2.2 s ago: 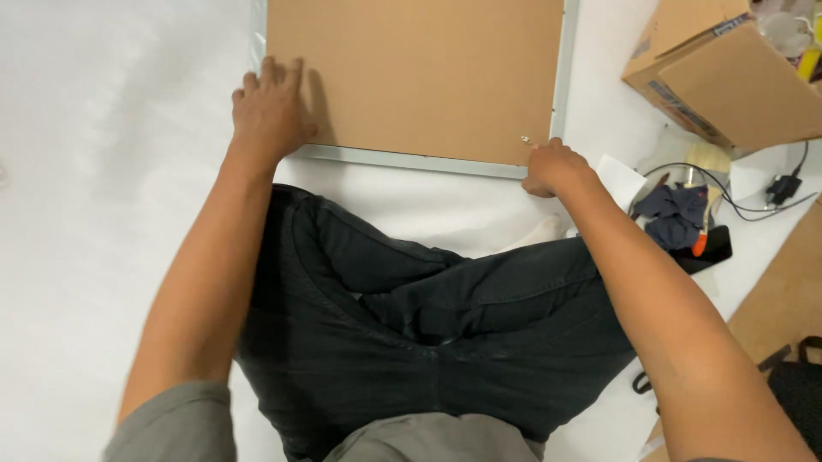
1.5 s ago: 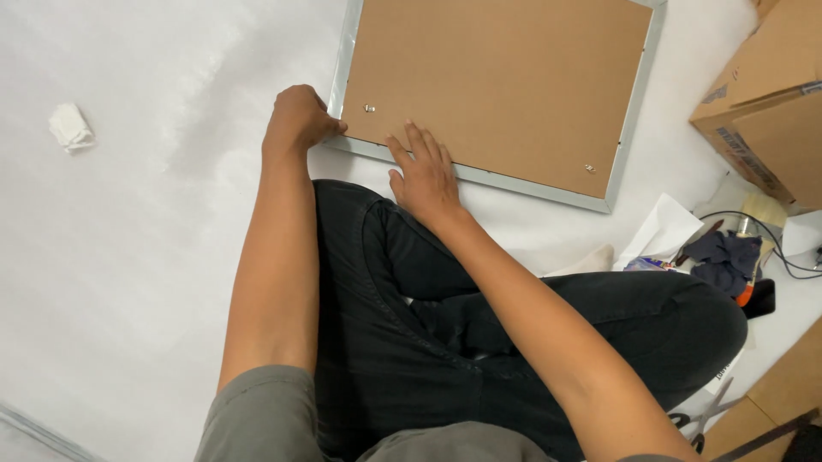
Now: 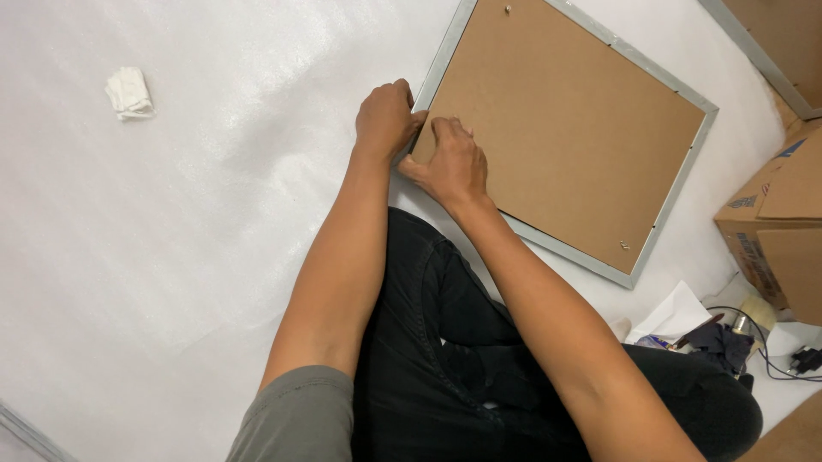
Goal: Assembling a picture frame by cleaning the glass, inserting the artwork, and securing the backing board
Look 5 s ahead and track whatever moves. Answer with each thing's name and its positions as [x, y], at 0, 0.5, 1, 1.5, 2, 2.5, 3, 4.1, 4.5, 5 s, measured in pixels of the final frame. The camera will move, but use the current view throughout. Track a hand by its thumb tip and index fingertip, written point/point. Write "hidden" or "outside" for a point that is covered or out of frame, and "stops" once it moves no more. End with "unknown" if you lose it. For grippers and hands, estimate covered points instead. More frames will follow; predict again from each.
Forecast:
left hand: [424, 119]/[407, 110] [422, 112]/[409, 110] [416, 103]/[409, 108] [418, 154]/[404, 106] [428, 156]/[403, 99] [427, 157]/[404, 101] [430, 158]/[405, 98] [400, 151]/[401, 97] [406, 140]/[406, 91] [492, 144]/[471, 66]
right hand: [407, 156]/[434, 139] [406, 160]/[426, 126] [399, 162]/[423, 115] [458, 170]/[469, 123] [452, 175]/[463, 124] [453, 172]/[460, 127] [450, 175]/[461, 125] [539, 212]/[566, 166] [554, 210]/[586, 166] [580, 177]/[622, 160]

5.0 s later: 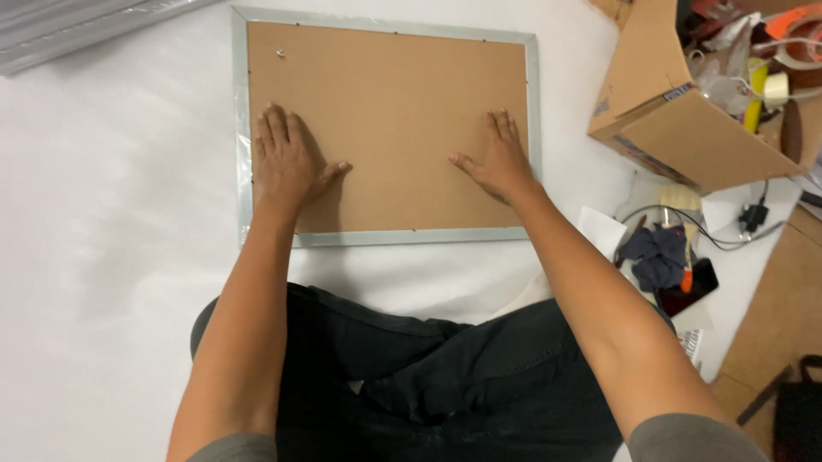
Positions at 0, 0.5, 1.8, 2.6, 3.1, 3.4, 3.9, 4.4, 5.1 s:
left hand: [351, 168]/[291, 111] [354, 111]/[295, 72] [358, 104]/[304, 58] [361, 112]/[312, 67] [360, 119]/[315, 85] [382, 194]/[343, 147] [374, 204]/[339, 167] [344, 166]/[309, 133] [182, 85]/[162, 99]
right hand: [452, 153]/[491, 114] [435, 170]/[485, 102] [448, 100]/[484, 53] [443, 117]/[478, 77] [438, 121]/[460, 87] [444, 180]/[456, 150] [538, 191]/[539, 173] [550, 157]/[555, 139] [549, 133]/[558, 131]

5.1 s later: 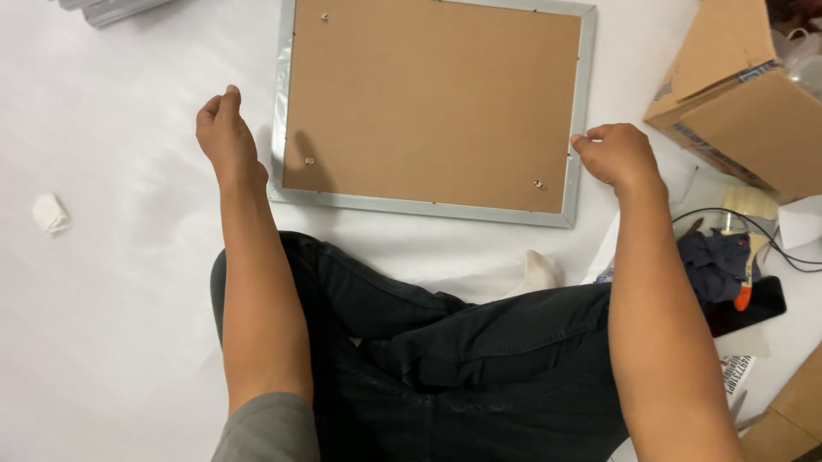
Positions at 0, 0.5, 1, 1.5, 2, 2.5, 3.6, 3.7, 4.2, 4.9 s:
left hand: [237, 87]/[223, 99] [303, 145]/[266, 157] [292, 131]/[275, 155] [280, 150]/[266, 152] [319, 174]/[287, 149] [305, 171]/[287, 145] [304, 173]/[296, 149] [303, 174]/[297, 149] [286, 156]/[250, 148] [425, 187]/[378, 135]
right hand: [579, 143]/[592, 143] [555, 161]/[571, 170] [558, 143]/[585, 166] [583, 159]/[583, 165] [577, 179]/[572, 150] [576, 176]/[576, 155] [569, 177]/[567, 153] [568, 177]/[566, 152] [568, 167]/[571, 156] [444, 211]/[449, 212]

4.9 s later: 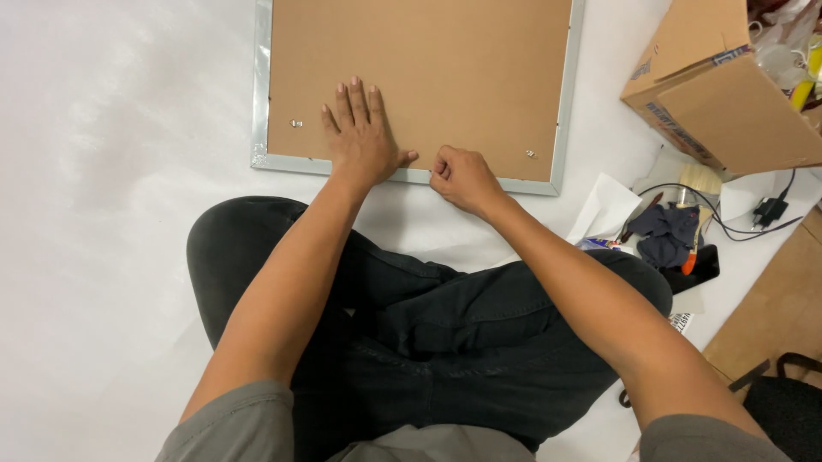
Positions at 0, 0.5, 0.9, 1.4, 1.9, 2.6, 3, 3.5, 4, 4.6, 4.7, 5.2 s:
left hand: [415, 151]/[368, 89] [415, 151]/[367, 91] [414, 151]/[366, 92] [415, 154]/[372, 91] [389, 123]/[355, 70] [418, 141]/[395, 85] [422, 142]/[398, 84] stops
right hand: [436, 177]/[442, 178] [434, 176]/[441, 174] [436, 172]/[439, 173] [436, 166]/[438, 166] [486, 109]/[494, 85] [448, 50]/outside [452, 49]/outside [451, 46]/outside [450, 46]/outside [449, 45]/outside [449, 45]/outside [461, 58]/outside

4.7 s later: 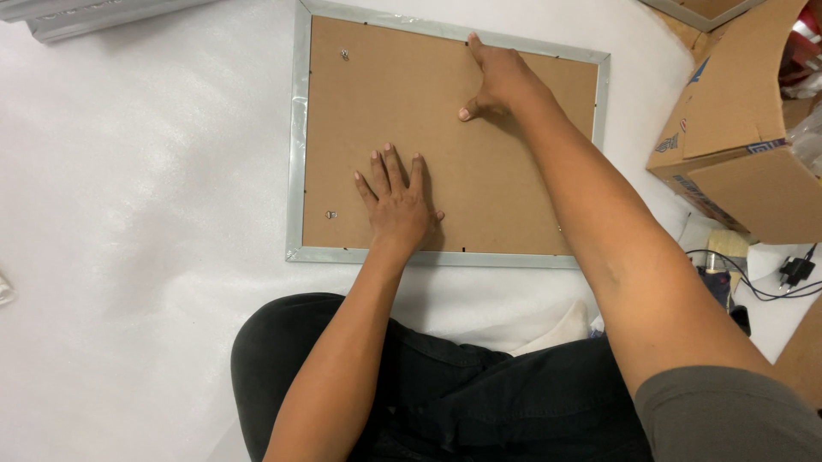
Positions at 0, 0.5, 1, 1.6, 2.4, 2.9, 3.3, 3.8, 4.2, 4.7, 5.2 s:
silver picture frame with brown backing board: [451, 141] [451, 141] [451, 141] [451, 141] [464, 150] [474, 162] [446, 206] [338, 313] [305, 347] [255, 373] outside
left hand: [439, 214]/[413, 157] [438, 221]/[418, 157] [385, 167]/[329, 125] [336, 149]/[279, 158] [322, 134]/[279, 153] [313, 133]/[297, 166] [240, 206]/[202, 225] outside unknown
right hand: [469, 122]/[475, 36] [484, 140]/[513, 74] [592, 198]/[604, 194] [592, 189]/[595, 202] [602, 174]/[606, 184] [620, 169]/[621, 186] [639, 213]/[635, 214] [567, 318]/[550, 303] [561, 335]/[527, 329] [519, 414]/[483, 387] [452, 329]/[445, 335]

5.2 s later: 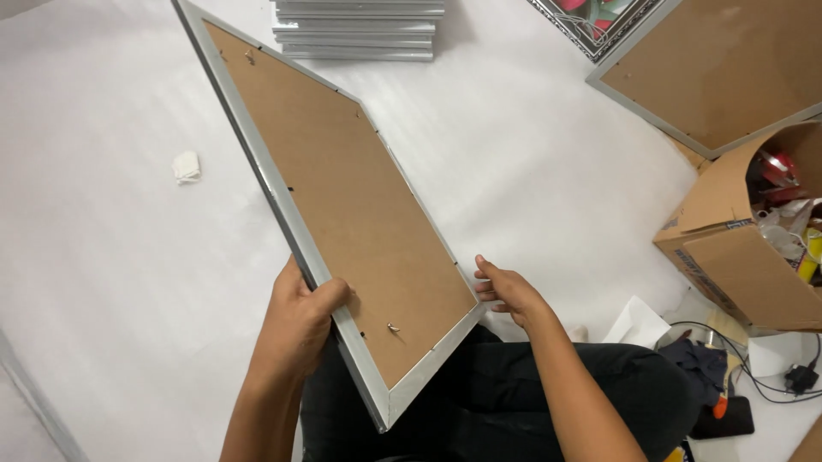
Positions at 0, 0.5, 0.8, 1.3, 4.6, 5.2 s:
silver picture frame with brown backing board: [340, 205] [346, 179] [134, 181] outside hidden hidden
silver framed picture of a domed building: hidden hidden hidden outside [524, 16] [613, 137]
left hand: [340, 293]/[344, 252] [326, 291]/[326, 253] [15, 347]/outside outside [432, 12]/[442, 14] [470, 124]/[477, 112]
right hand: [481, 258]/[474, 281] [468, 251]/[467, 258] [335, 216]/[347, 204] [175, 296]/[204, 284] [517, 231]/[516, 223] [707, 206]/[647, 192]

